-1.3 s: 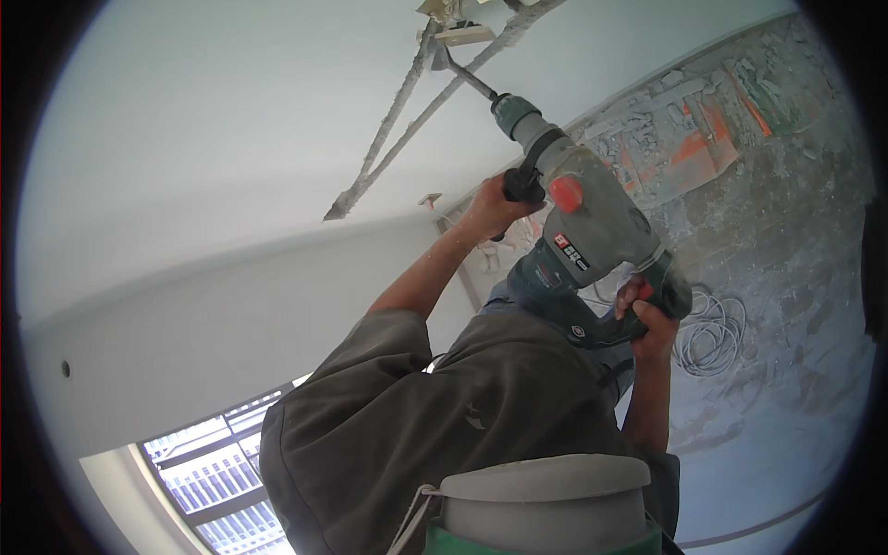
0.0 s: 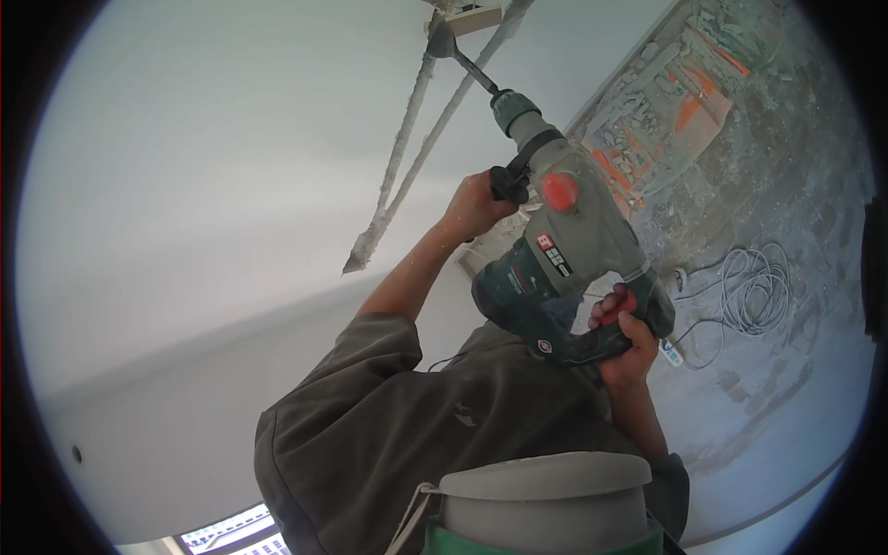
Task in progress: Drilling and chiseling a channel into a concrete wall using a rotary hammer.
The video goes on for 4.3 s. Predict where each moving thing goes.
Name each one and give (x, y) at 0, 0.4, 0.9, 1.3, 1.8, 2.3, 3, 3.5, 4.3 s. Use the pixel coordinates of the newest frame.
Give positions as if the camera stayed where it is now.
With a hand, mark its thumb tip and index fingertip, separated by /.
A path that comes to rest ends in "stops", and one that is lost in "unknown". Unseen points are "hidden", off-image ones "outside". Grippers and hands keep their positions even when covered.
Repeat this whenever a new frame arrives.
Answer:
grey and green rotary hammer: (576, 229) (574, 231) (573, 234) (579, 220) (581, 224) (577, 220) (573, 246) (572, 246) (527, 285)
left hand: (514, 205)/(509, 190) (510, 205)/(506, 191) (518, 204)/(515, 189) (526, 193)/(523, 180) (533, 193)/(530, 178) (536, 187)/(530, 173) (524, 230)/(521, 214) (532, 222)/(530, 208) (492, 271)/(494, 262)
right hand: (624, 313)/(623, 293) (622, 315)/(620, 297) (619, 310)/(620, 296) (628, 297)/(630, 283) (616, 320)/(627, 298) (619, 311)/(625, 289) (628, 310)/(629, 288) (609, 310)/(608, 296) (575, 324)/(571, 314)

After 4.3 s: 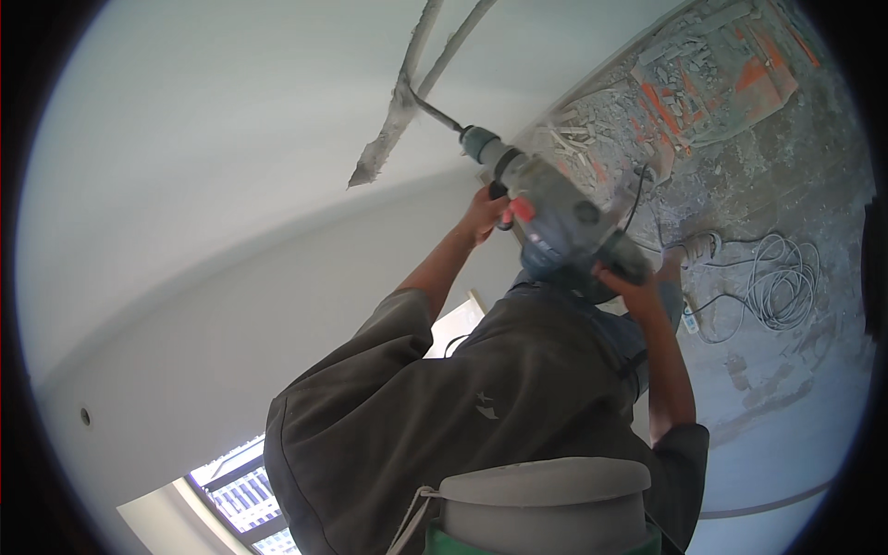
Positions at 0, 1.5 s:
grey and green rotary hammer: (555, 222) (716, 115)
left hand: (516, 198)/(519, 187) (663, 100)/(664, 105)
right hand: (604, 279)/(601, 266) (711, 447)/(709, 446)

